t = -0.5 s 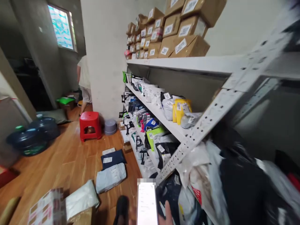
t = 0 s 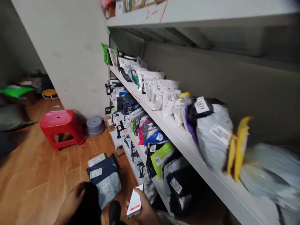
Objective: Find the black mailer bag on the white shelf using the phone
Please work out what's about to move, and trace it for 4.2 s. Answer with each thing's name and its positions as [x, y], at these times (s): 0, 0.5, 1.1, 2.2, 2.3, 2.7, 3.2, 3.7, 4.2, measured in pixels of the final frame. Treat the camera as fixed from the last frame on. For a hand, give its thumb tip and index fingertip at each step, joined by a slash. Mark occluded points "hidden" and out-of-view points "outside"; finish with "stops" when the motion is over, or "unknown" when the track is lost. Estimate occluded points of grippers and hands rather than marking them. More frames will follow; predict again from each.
smartphone: hidden [131, 171] [132, 164] [135, 166] [135, 164] [133, 159] [115, 164] [106, 153] [105, 149]
black mailer bag with white label: hidden hidden hidden [132, 152] [127, 153] [122, 149] [112, 143] [95, 131] [98, 133]
left hand: [79, 195]/[81, 190] [127, 159]/[131, 158] [135, 156]/[137, 157] [128, 155]/[130, 149] [123, 154]/[123, 150] unknown

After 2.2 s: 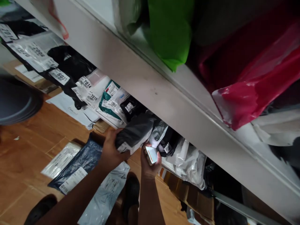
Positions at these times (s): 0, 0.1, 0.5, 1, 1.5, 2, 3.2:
smartphone: [151, 154] [149, 150] [141, 146] hidden hidden hidden hidden
black mailer bag with white label: [135, 134] [120, 141] [96, 174] hidden hidden hidden hidden
left hand: [128, 147]/[123, 130] [110, 154]/[105, 137] unknown
right hand: [157, 150]/[152, 143] [155, 146]/[151, 141] [147, 141]/[142, 139] unknown

